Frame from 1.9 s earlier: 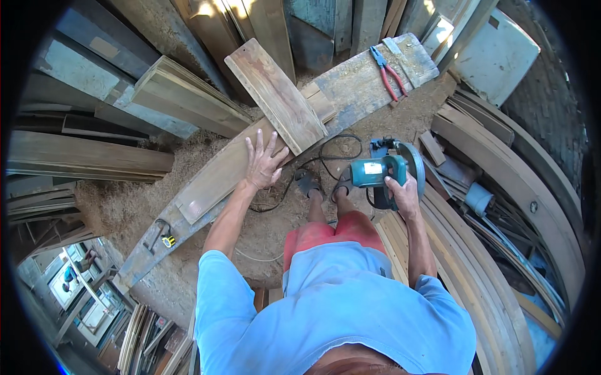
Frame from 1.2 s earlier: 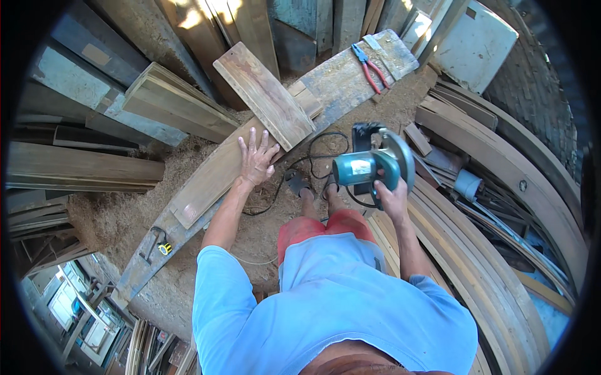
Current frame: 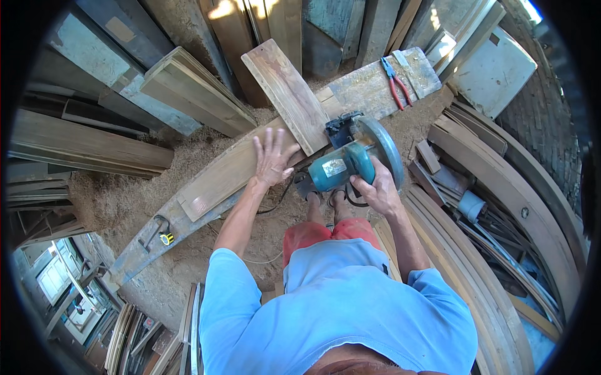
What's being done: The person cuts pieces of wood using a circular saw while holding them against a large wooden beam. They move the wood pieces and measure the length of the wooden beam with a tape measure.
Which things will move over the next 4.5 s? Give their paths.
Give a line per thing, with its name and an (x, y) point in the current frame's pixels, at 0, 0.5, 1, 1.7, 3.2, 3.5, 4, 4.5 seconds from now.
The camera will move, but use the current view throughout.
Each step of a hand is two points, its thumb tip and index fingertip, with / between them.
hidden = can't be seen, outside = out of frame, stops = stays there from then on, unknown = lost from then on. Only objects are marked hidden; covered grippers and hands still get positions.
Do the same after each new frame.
teal circular saw: (357, 157) (352, 156) (340, 155) (329, 151) (375, 166) (377, 166) (379, 169) (370, 163)
left hand: (290, 170)/(294, 143) (290, 170)/(279, 132) (292, 170)/(278, 134) stops
right hand: (355, 179)/(359, 166) (353, 176)/(357, 165) (341, 175)/(343, 167) (330, 173)/(327, 159) (378, 188)/(378, 177) (380, 187)/(380, 175) (383, 194)/(382, 179) (374, 188)/(373, 174)

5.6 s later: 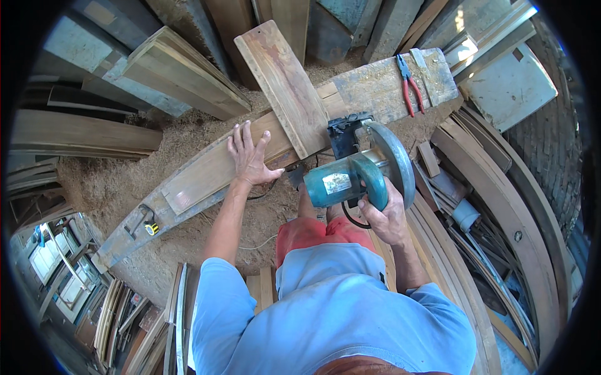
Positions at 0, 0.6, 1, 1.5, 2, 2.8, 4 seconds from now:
teal circular saw: (360, 169) (328, 162) (318, 155) (314, 145) (334, 163) (377, 177) (319, 153)
left hand: (278, 171)/(269, 133) (283, 170)/(272, 133) (281, 165)/(272, 132) (267, 149)/(272, 132) (280, 168)/(270, 132) (276, 171)/(268, 133) (279, 164)/(272, 131)
right hand: (360, 203)/(364, 184) (329, 191)/(331, 181) (319, 185)/(316, 169) (315, 174)/(313, 158) (335, 190)/(336, 173) (377, 206)/(379, 189) (317, 182)/(317, 167)

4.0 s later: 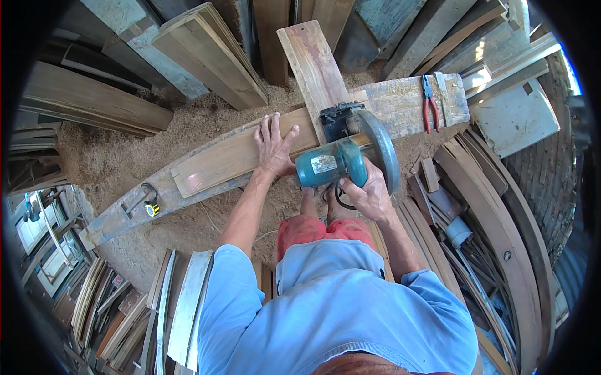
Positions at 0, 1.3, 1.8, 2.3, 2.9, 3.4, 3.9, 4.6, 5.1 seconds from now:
teal circular saw: (348, 154) (337, 124) (335, 115) (330, 105) (377, 116) (429, 205) (407, 179) hidden hidden
left hand: (297, 160)/(296, 126) (301, 163)/(297, 127) (300, 165)/(292, 119) (299, 167)/(296, 123) (296, 166)/(293, 126) (293, 161)/(292, 123) (282, 167)/(285, 127) (288, 175)/(288, 131) (289, 175)/(290, 130)
right hand: (344, 181)/(344, 167) (334, 145)/(333, 131) (331, 134)/(332, 125) (326, 122)/(329, 114) (365, 130)/(365, 111) (421, 203)/(424, 196) (394, 182)/(397, 178) (386, 162)/(388, 161) (368, 155)/(369, 155)

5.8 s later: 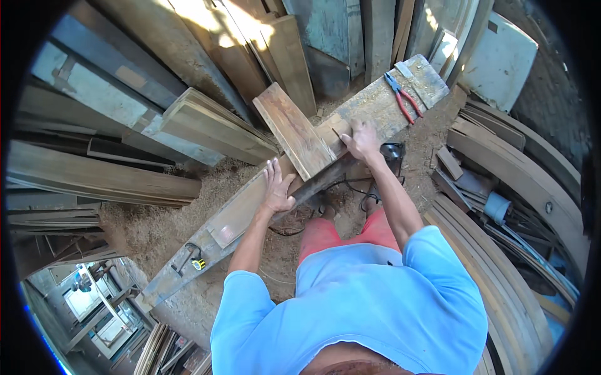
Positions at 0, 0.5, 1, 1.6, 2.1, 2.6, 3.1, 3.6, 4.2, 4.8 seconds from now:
short wide wooden saw guide: (294, 131) (280, 155) (241, 186) (191, 243) (200, 241) stops
small wooden offcut: (346, 131) (403, 184) (436, 173) (344, 115) (354, 130) hidden hidden hidden hidden hidden
yellow tape measure: (198, 264) (198, 264) (198, 264) (198, 264) (198, 264) (198, 264) (199, 265) (235, 245) (261, 247) (326, 199)
left hand: (291, 198)/(291, 172) (282, 184)/(277, 166) (248, 228)/(239, 216) (225, 264)/(223, 266) (243, 263)/(234, 261) (222, 256)/(213, 258) (209, 254)/(201, 259) (253, 228)/(245, 224) (273, 230)/(275, 229) (231, 234)/(238, 234)
right hand: (349, 137)/(358, 125) (403, 189)/(407, 176) (426, 169)/(423, 171) (349, 104)/(349, 107) (355, 118)/(356, 122) (412, 123)/(411, 127) (381, 110)/(380, 114) (248, 248)/(224, 235) (282, 248)/(273, 224) (347, 200)/(332, 186)

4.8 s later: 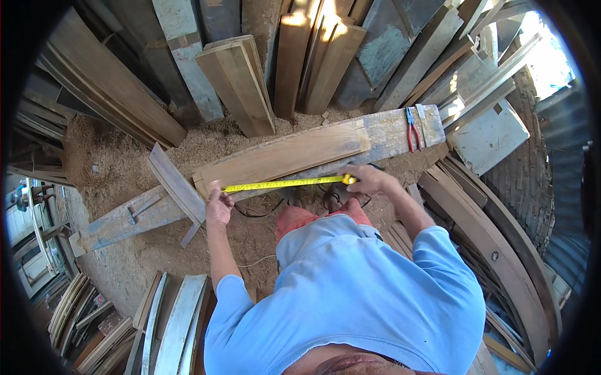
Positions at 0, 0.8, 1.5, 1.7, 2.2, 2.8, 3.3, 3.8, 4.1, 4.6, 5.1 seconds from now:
yellow tape measure: (347, 179) (302, 145) (373, 132) (372, 132) (370, 131) (369, 132) (372, 132) (370, 129) stops
left hand: (219, 186)/(224, 189) (265, 164)/(256, 189) (256, 170)/(247, 195) (253, 172)/(245, 197) (252, 173)/(245, 198) (253, 173)/(245, 197) (256, 173)/(246, 196) (259, 171)/(248, 195) (255, 174)/(246, 198) stops
right hand: (351, 190)/(340, 175) (300, 149)/(293, 138) (372, 134)/(365, 124) (373, 131)/(366, 123) (372, 131)/(366, 122) (374, 131)/(367, 121) (373, 132)/(367, 123) (372, 129)/(366, 121) stops

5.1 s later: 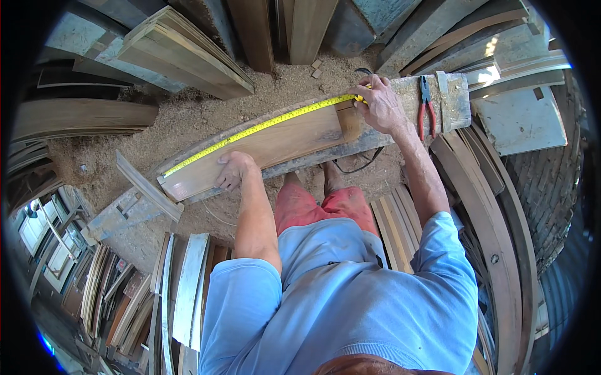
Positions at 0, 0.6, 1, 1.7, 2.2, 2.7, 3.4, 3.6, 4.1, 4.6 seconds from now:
yellow tape measure: (360, 98) (351, 121) (348, 122) (335, 134) (365, 127) (363, 127) (385, 147) (385, 143) (373, 139) (376, 129)
left hand: (220, 161)/(216, 189) (239, 155)/(225, 177) (252, 164)/(229, 175) (249, 165)/(226, 177) (246, 167)/(222, 180) (245, 167)/(220, 180) (267, 167)/(251, 120) (263, 174)/(258, 120) (271, 162)/(270, 132) (289, 131)/(279, 116)
right hand: (360, 103)/(353, 91) (350, 125)/(341, 115) (348, 128)/(341, 117) (331, 140)/(324, 129) (364, 133)/(358, 120) (364, 133)/(356, 121) (381, 149)/(377, 139) (387, 147)/(383, 133) (370, 143)/(370, 122) (377, 131)/(375, 116)

